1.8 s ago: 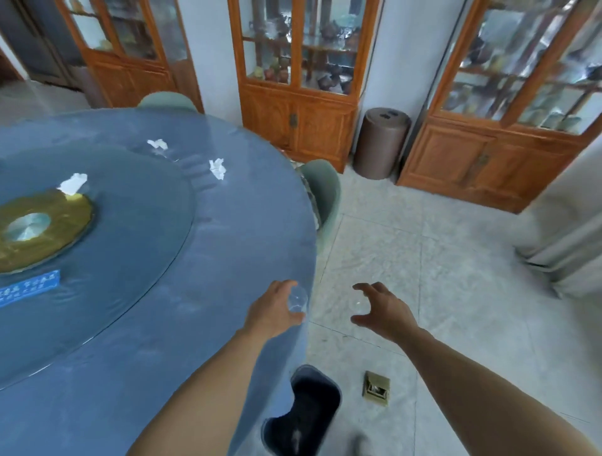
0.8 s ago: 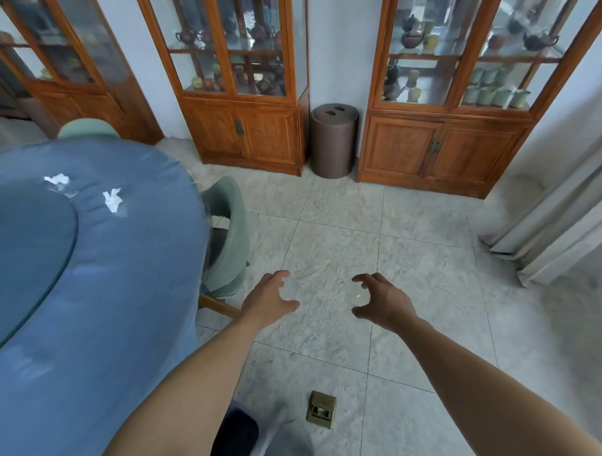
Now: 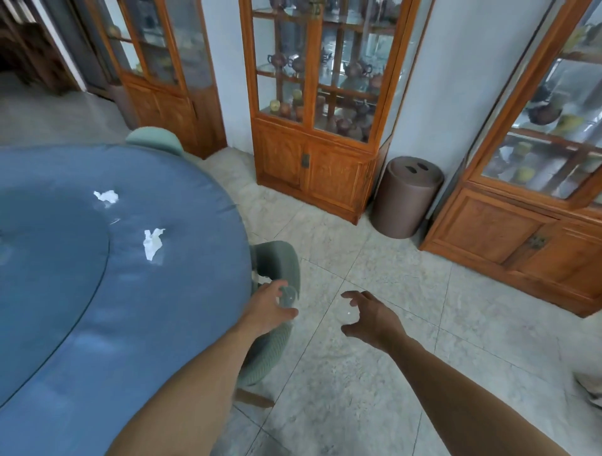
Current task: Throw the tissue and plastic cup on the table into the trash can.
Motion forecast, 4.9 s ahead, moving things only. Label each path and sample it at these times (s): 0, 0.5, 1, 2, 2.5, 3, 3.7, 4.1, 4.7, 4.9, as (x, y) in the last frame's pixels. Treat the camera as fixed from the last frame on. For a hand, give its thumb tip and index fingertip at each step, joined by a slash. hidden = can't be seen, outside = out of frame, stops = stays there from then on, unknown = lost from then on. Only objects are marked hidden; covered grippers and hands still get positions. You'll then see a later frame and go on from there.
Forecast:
clear plastic cup: (287, 296) (308, 227) (305, 193) (210, 204) (203, 188) (180, 189) (136, 202) (124, 189) (109, 171) (107, 174)
clear plastic cup: (350, 312) (343, 238) (317, 200) (213, 201) (204, 187) (181, 187) (137, 200) (125, 188) (110, 170) (108, 173)
crumpled white tissue: (152, 243) (152, 243) (152, 243) (152, 243) (152, 243) (152, 243) (143, 240) (130, 212) hidden hidden
left hand: (298, 308)/(288, 282) (322, 234)/(307, 220) (319, 193)/(301, 189) (220, 195)/(207, 206) (203, 197)/(192, 206) (173, 217)/(152, 224) (145, 243)/(141, 245) (131, 214)/(130, 218) (114, 188)/(88, 192) (114, 190)/(107, 198)
right hand: (342, 325)/(342, 290) (345, 249)/(337, 228) (318, 207)/(307, 194) (223, 211)/(213, 205) (212, 190)/(199, 188) (186, 189)/(173, 189) (144, 201)/(128, 202) (132, 188)/(118, 190) (117, 170)/(104, 172) (115, 173)/(101, 175)

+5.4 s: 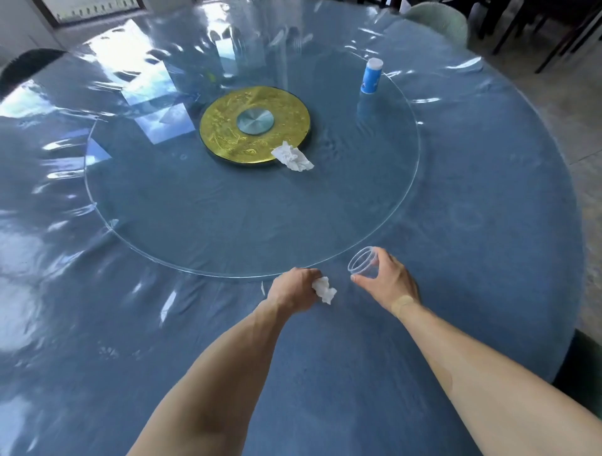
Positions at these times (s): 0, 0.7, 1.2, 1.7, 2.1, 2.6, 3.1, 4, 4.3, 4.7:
clear plastic cup: (360, 260) (336, 195) (339, 171) (329, 191) (281, 243) (132, 432) hidden hidden hidden hidden
clear plastic cup: (364, 262) (339, 196) (343, 173) (333, 193) (285, 244) (139, 428) outside outside outside outside
crumpled white tissue: (324, 290) (289, 190) hidden hidden hidden hidden hidden hidden hidden hidden
crumpled white tissue: (293, 157) (293, 157) (308, 165) (297, 203) (243, 256) outside outside outside outside outside
left hand: (309, 287)/(317, 279) (279, 193)/(283, 176) (298, 167)/(303, 157) (283, 203)/(284, 193) (238, 268)/(232, 264) outside outside unknown
right hand: (352, 271)/(368, 252) (329, 206)/(343, 188) (334, 181)/(346, 161) (325, 202)/(336, 180) (282, 261)/(284, 231) outside/(126, 410) outside outside outside outside

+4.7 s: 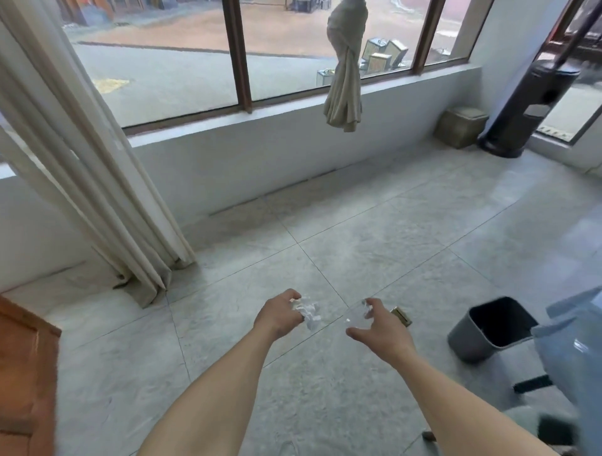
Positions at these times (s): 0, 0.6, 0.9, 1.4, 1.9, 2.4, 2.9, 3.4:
clear plastic cup: hidden hidden hidden hidden (524, 210) (566, 259) (539, 285) (504, 319)
clear plastic cup: (358, 315) (400, 251) (435, 222) (480, 207) (524, 211) (566, 261) (538, 286) (503, 319)
crumpled white tissue: (307, 312) (359, 232) (399, 204) (447, 182) (497, 186) (559, 229) (541, 263) (510, 304)
left hand: (301, 313)/(303, 300) (352, 239)/(357, 231) (392, 209)/(396, 203) (440, 187)/(443, 185) (491, 191)/(498, 192) (548, 231)/(556, 235) (531, 265)/(532, 267) (506, 305)/(499, 304)
right hand: (346, 327)/(364, 298) (387, 253)/(406, 242) (425, 221)/(443, 215) (468, 204)/(490, 205) (511, 207)/(532, 214) (555, 251)/(577, 269) (532, 275)/(541, 291) (501, 310)/(508, 327)

